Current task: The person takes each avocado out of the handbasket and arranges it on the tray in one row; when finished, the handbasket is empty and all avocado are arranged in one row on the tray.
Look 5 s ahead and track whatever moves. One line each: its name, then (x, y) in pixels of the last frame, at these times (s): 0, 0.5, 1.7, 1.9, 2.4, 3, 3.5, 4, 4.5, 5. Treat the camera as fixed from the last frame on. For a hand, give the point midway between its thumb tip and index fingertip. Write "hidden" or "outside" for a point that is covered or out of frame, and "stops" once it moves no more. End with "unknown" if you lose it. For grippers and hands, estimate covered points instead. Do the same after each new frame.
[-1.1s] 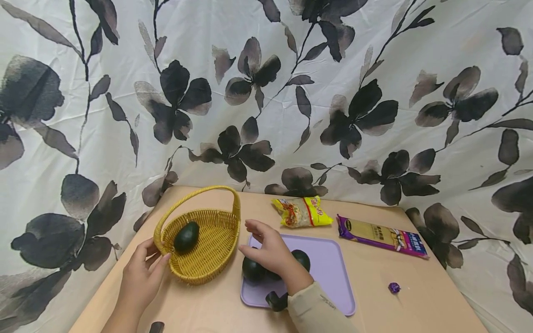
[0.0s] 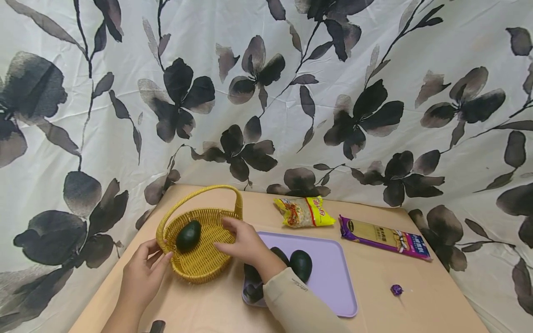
dark green avocado: (189, 235) (189, 235) (188, 236) (188, 238) (184, 241) (184, 248) (183, 246) (192, 237) (207, 235) (222, 234)
right hand: (214, 232) (199, 232) (184, 236) (182, 239) (179, 243) (177, 253) (174, 250) (182, 241) (196, 237) (214, 234)

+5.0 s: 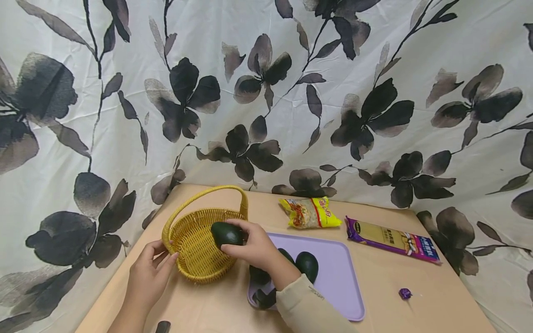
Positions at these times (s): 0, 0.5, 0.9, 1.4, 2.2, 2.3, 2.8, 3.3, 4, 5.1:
dark green avocado: (227, 235) (247, 234) (262, 237) (286, 244) (311, 249) (315, 249) (327, 253) (332, 258) (331, 264) (330, 269)
right hand: (220, 235) (242, 234) (258, 238) (283, 244) (310, 252) (313, 252) (325, 252) (329, 256) (328, 262) (327, 267)

